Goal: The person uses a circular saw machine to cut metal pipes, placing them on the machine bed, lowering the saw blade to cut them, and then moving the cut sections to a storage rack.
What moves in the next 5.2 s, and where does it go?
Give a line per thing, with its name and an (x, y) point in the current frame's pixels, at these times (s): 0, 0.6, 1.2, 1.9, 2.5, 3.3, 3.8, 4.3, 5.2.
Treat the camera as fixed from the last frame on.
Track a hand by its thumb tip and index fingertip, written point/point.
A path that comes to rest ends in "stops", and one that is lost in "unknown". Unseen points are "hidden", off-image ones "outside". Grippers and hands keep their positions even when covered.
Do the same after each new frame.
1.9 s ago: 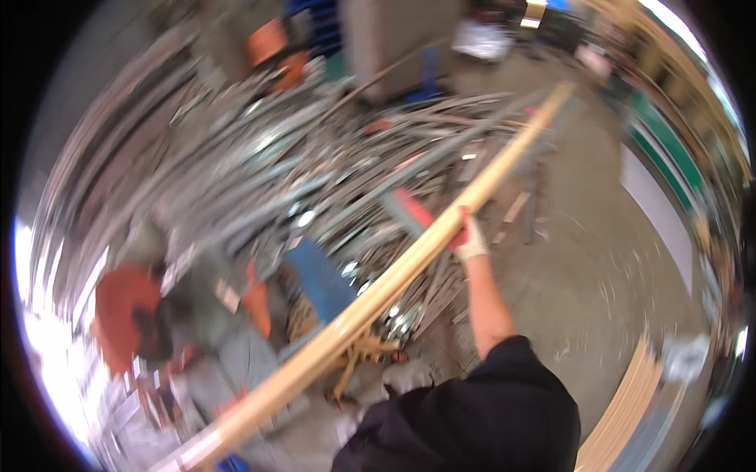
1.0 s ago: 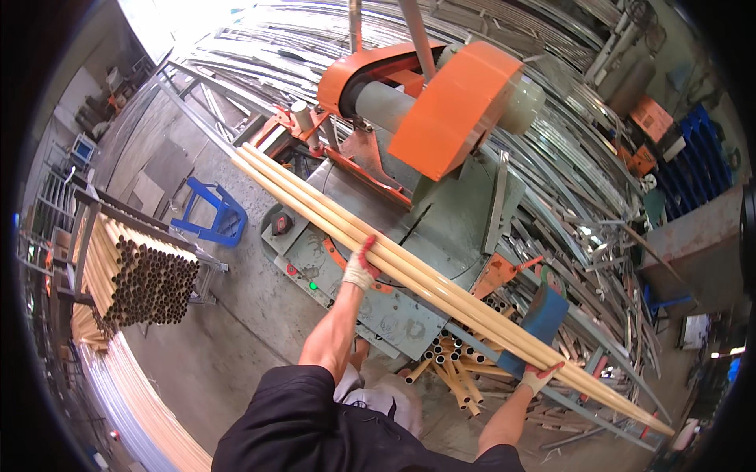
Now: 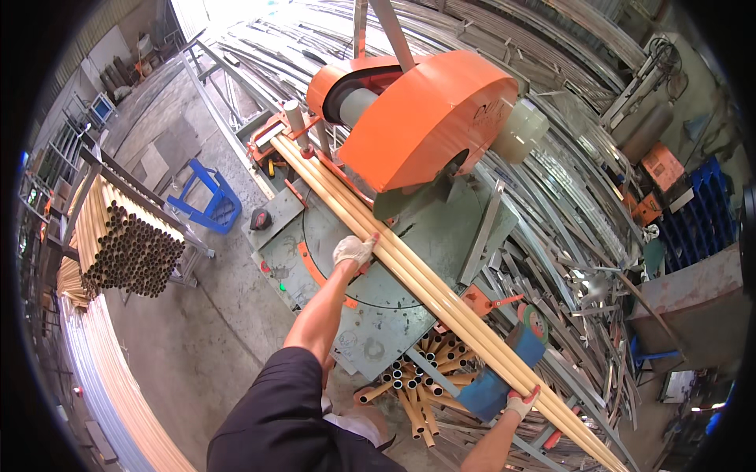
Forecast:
bundle of long beige metal pipes: (443, 301) (444, 306) (440, 294) (418, 288) (424, 298) (403, 279) (424, 284) (468, 301) (468, 301)
orange circular saw head with lever handle: (413, 122) (413, 122) (413, 122) (413, 122) (413, 122) (413, 122) (413, 122) (385, 119) (328, 222)
left hand: (383, 234)/(369, 252) (359, 227)/(355, 242) (331, 212)/(328, 215) (310, 158)/(313, 154) (311, 157)/(313, 158) (309, 153)/(308, 156) (314, 153)/(315, 154) (234, 218)/(239, 210) (131, 381)/(163, 378)
right hand: (542, 386)/(536, 380) (493, 353)/(512, 343) (449, 308)/(476, 312) (282, 302)/(285, 309) (294, 336)/(294, 342) (313, 339)/(325, 334) (276, 250)/(289, 256) unknown

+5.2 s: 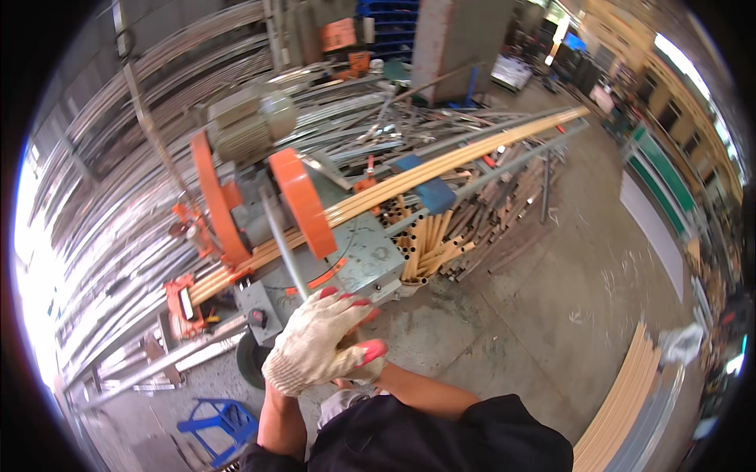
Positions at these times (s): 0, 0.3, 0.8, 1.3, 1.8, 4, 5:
orange circular saw head with lever handle: (283, 206) (279, 206) (282, 212) (277, 218) (280, 220) hidden (256, 155)
left hand: (379, 354)/(370, 315) (345, 360)/(349, 342) (357, 354)/(359, 341) (340, 363)/(337, 327) (340, 365)/(338, 341) (234, 334)/(223, 319) (221, 295)/(222, 286)
right hand: (313, 372)/(309, 356) (293, 384)/(288, 364) (311, 368)/(307, 348) (321, 360)/(318, 347) (344, 381)/(331, 355) unknown

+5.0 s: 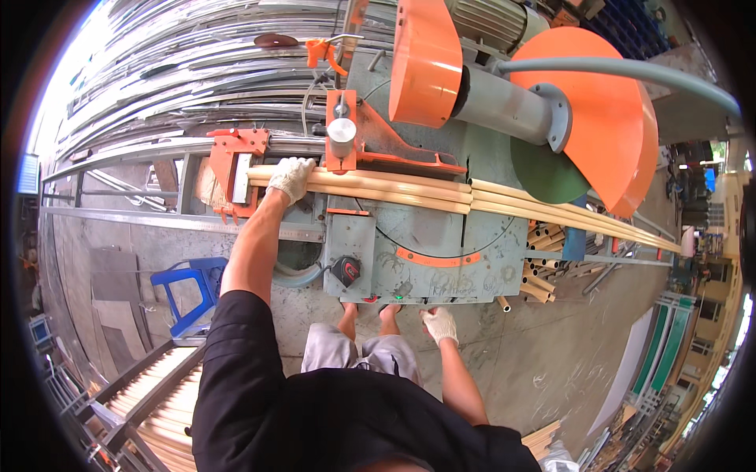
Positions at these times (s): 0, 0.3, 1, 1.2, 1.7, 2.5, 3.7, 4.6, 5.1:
bundle of long beige metal pipes: (567, 215) (567, 215) (567, 215) (567, 215) (567, 215) (567, 215) (567, 215) (593, 225) (558, 215)
bunch of short beige pipe sections: (360, 185) (343, 197) (273, 338) (273, 302) (285, 341) outside (165, 430) hidden hidden
left hand: (304, 179)/(311, 166) (288, 197)/(292, 190) (279, 380)/(269, 378) (274, 324)/(272, 322) (297, 356)/(287, 352) (316, 468)/(311, 467) (158, 412)/(162, 420) (499, 219)/(511, 196) (444, 208)/(460, 190)
right hand: (423, 311)/(426, 319) (439, 342)/(443, 345) (434, 307)/(436, 308) (438, 321)/(441, 323) (457, 315)/(460, 313) (419, 293)/(422, 289) (425, 324)/(429, 320) (481, 382)/(479, 385) (456, 357)/(452, 357)

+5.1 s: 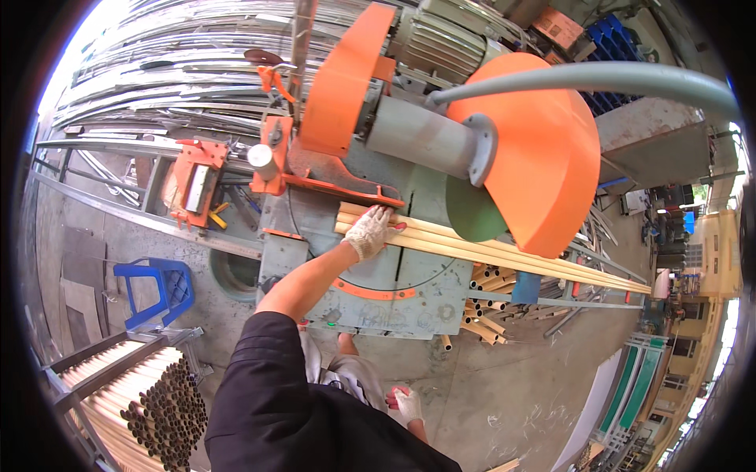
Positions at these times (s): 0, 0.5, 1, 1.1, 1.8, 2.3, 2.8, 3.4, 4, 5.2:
bundle of long beige metal pipes: (490, 253) (389, 231) (361, 221) (362, 220) (376, 215) (397, 226) (497, 272) stops
orange circular saw head with lever handle: (478, 147) (478, 147) (478, 147) (478, 147) (478, 147) (478, 147) (481, 154) (486, 309) (456, 291) (444, 296)
left hand: (384, 240)/(401, 223) (268, 207)/(278, 186) (248, 210)/(256, 182) (249, 208)/(256, 183) (241, 207)/(251, 176) (247, 207)/(254, 175) (244, 258)/(228, 222) outside/(326, 415) outside/(398, 465) outside/(390, 467)
right hand: (394, 390)/(391, 389) (374, 374)/(372, 374) (368, 354)/(368, 355) (375, 347)/(376, 349) (359, 341)/(365, 345) (365, 349)/(370, 345) unknown

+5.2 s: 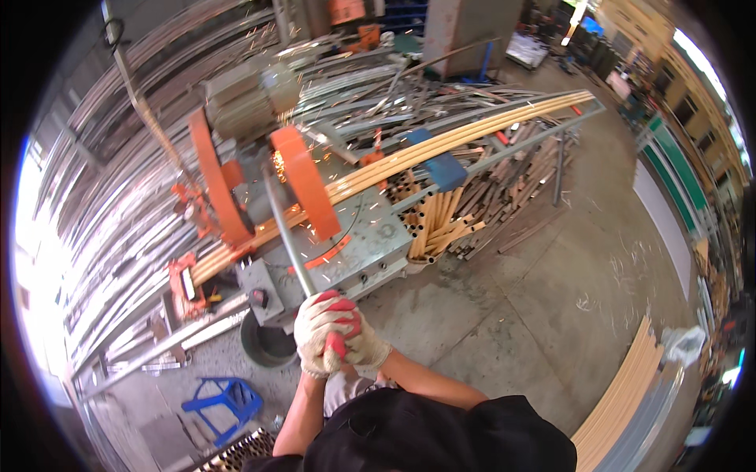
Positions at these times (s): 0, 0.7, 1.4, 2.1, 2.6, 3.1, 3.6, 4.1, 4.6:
orange circular saw head with lever handle: (289, 189) (283, 195) (277, 199) (265, 154) (260, 127) stops
bunch of short beige pipe sections: hidden hidden hidden (253, 243) (257, 247) (258, 246) (244, 262) (242, 385) (233, 381)
left hand: (345, 338)/(350, 329) (363, 350)/(368, 338) (366, 344)/(369, 337) (232, 273)/(224, 257) (228, 273)/(228, 252) (227, 276)/(226, 255) (214, 295)/(213, 285) (257, 432)/(248, 431) (232, 392)/(229, 391)
right hand: (329, 357)/(315, 336) (361, 309)/(364, 304) (358, 358)/(351, 339) unknown

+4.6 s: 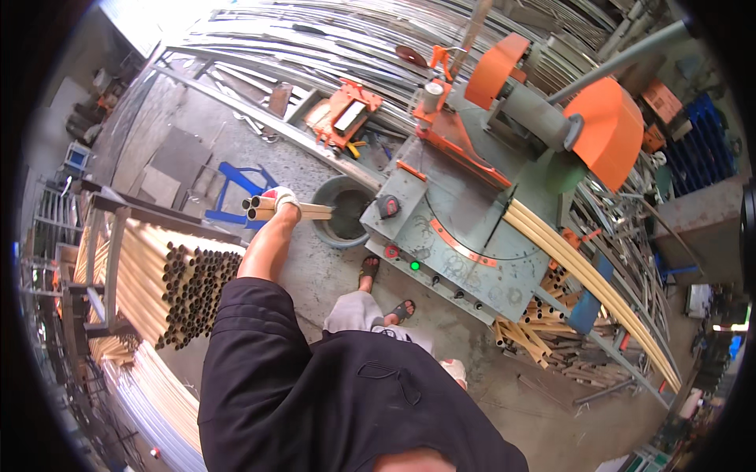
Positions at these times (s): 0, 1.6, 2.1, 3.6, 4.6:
bundle of long beige metal pipes: (597, 283) (597, 283) (597, 283) (496, 207) (487, 192)
bunch of short beige pipe sections: (289, 210) (139, 250) (140, 245) hidden hidden
left hand: (276, 211)/(275, 207) (154, 248)/(152, 259) (153, 251)/(143, 257) (406, 154)/(418, 137) (395, 147)/(410, 129)
right hand: (440, 359)/(442, 364) (428, 307)/(431, 313) (518, 280)/(523, 274) (415, 168)/(430, 146) (432, 300)/(436, 307)

